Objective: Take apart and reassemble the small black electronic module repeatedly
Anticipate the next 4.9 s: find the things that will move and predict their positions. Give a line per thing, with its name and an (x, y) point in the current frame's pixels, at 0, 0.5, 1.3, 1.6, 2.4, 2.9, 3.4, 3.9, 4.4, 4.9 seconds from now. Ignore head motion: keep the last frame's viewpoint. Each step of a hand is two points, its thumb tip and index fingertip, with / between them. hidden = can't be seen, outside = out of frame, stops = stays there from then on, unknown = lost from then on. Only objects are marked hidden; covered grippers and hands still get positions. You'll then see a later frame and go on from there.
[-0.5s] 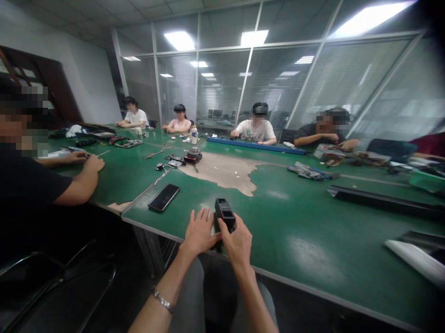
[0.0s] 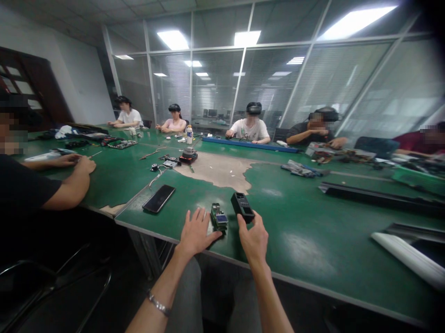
black plastic module cover: (242, 207) (238, 214) (239, 214) (228, 206) (219, 211) (220, 214) (220, 212) (240, 208) (241, 215) (241, 215)
left hand: (222, 232)/(210, 213) (221, 231)/(210, 212) (220, 229)/(213, 213) (220, 230)/(211, 212) (213, 229)/(210, 212) (213, 228)/(211, 212) (214, 228)/(212, 212) (220, 230)/(212, 213) stops
right hand: (242, 216)/(249, 210) (239, 221)/(246, 217) (236, 222)/(243, 218) (226, 214)/(233, 210) (218, 218)/(224, 216) (215, 225)/(227, 218) (217, 219)/(223, 214) (238, 215)/(246, 210) (239, 222)/(247, 218) (236, 222)/(256, 216)

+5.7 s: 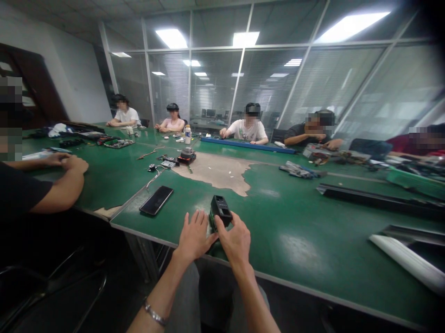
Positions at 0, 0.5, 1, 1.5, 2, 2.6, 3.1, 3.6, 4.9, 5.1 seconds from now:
black plastic module cover: (221, 210) (217, 216) (219, 218) (218, 215) (240, 211) (238, 216) (239, 217) (234, 211) (218, 217) (218, 217)
right hand: (219, 217)/(226, 212) (216, 225)/(222, 219) (214, 228)/(227, 219) (216, 223)/(222, 218) (238, 219)/(245, 214) (234, 225)/(248, 219) (235, 225)/(255, 216) (234, 218)/(241, 215) (216, 227)/(226, 219) (214, 225)/(228, 215)

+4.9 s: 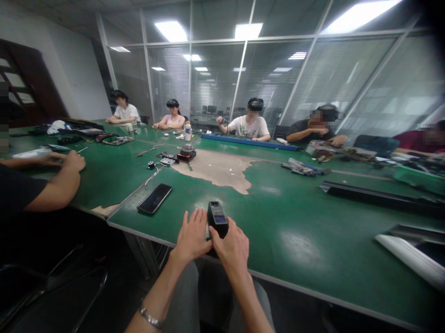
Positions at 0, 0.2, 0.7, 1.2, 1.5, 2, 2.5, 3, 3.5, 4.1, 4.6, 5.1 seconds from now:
black plastic module cover: (218, 216) (217, 217) (221, 205) (238, 213) (237, 216) (236, 217) (237, 217) (223, 206) (216, 215) (216, 216) (224, 199) (236, 215)
right hand: (215, 227)/(226, 218) (213, 225)/(227, 214) (218, 213)/(225, 207) (236, 220)/(243, 215) (236, 223)/(242, 218) (231, 224)/(250, 216) (235, 224)/(242, 219) (221, 212)/(228, 209) (214, 221)/(222, 216) (213, 224)/(224, 216) (223, 210)/(231, 203) (235, 221)/(242, 215)

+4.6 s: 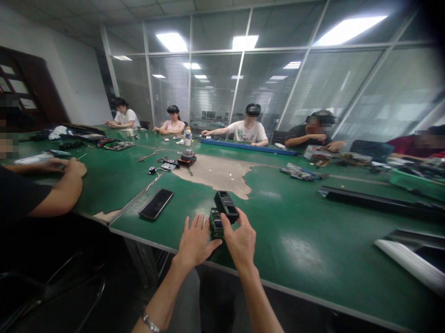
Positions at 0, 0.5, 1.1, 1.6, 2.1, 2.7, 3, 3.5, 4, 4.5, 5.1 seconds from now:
black plastic module cover: (226, 205) (238, 220) (236, 221) (235, 217) (220, 212) (217, 219) (217, 222) (217, 221) (234, 207) (238, 217) (236, 220)
right hand: (225, 216)/(233, 208) (237, 227)/(243, 221) (232, 228)/(254, 220) (233, 224)/(241, 220) (217, 217)/(226, 213) (214, 227)/(223, 220) (214, 232)/(224, 224) (215, 228)/(221, 223) (232, 216)/(241, 211) (236, 224)/(244, 220) (231, 226)/(255, 218)

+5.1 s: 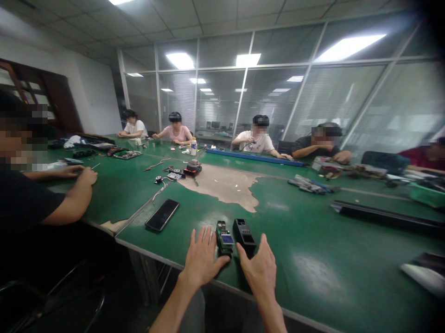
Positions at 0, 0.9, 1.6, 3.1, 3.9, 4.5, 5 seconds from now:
black plastic module cover: (244, 236) (233, 221) (226, 230) (225, 236) (249, 221) (247, 236) (246, 239)
left hand: (230, 257)/(217, 232) (230, 256)/(217, 232) (224, 255)/(218, 233) (221, 252)/(216, 232) (229, 254)/(218, 232) stops
right hand: (240, 243)/(265, 235) (230, 230)/(239, 224) (224, 237)/(233, 230) (222, 245)/(231, 238) (247, 229)/(256, 223) (246, 243)/(254, 238) (243, 247)/(262, 239)

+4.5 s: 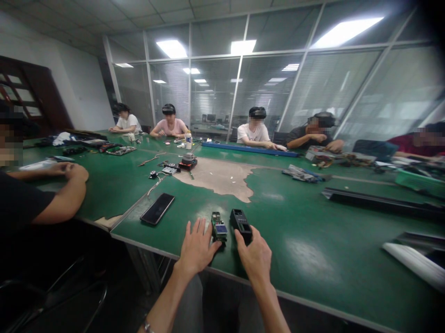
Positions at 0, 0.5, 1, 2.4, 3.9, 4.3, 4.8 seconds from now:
black plastic module cover: (241, 225) (240, 228) (239, 225) (219, 222) (218, 226) (219, 219) (231, 215)
right hand: (239, 231)/(247, 226) (236, 235)/(255, 227) (236, 231)/(246, 227) (218, 230)/(226, 223) (215, 234)/(221, 228) (216, 227)/(223, 221) (228, 224)/(235, 219)

